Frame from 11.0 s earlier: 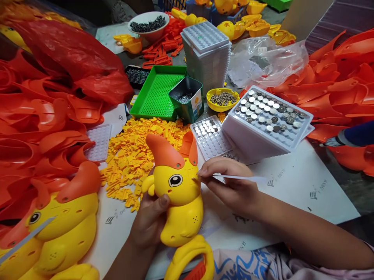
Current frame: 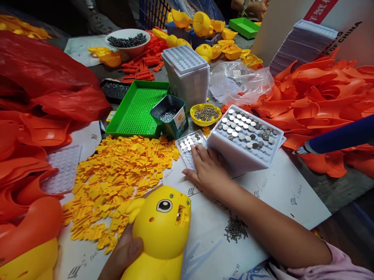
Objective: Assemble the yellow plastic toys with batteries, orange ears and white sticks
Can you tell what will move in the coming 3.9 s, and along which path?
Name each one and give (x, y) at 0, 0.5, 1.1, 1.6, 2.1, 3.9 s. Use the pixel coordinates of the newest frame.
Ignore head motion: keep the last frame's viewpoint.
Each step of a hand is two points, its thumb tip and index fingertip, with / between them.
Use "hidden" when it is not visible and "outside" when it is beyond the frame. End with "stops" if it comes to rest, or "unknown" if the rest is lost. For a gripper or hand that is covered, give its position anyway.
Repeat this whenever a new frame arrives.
yellow plastic duck toy: hidden hidden (158, 246) (164, 248) (167, 246) hidden
right hand: (186, 170)/(192, 147) (200, 169)/(196, 169) (189, 215)/(188, 219) (186, 214)/(190, 214) (194, 219)/(188, 195) outside/(187, 245)

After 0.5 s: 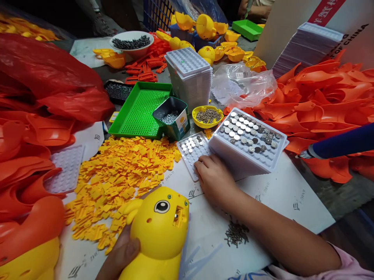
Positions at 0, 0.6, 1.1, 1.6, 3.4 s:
yellow plastic duck toy: hidden (158, 249) (164, 251) (168, 249) hidden
right hand: (201, 171)/(197, 171) (190, 219)/(190, 223) (188, 218)/(192, 218) (195, 223)/(189, 198) outside/(188, 251)

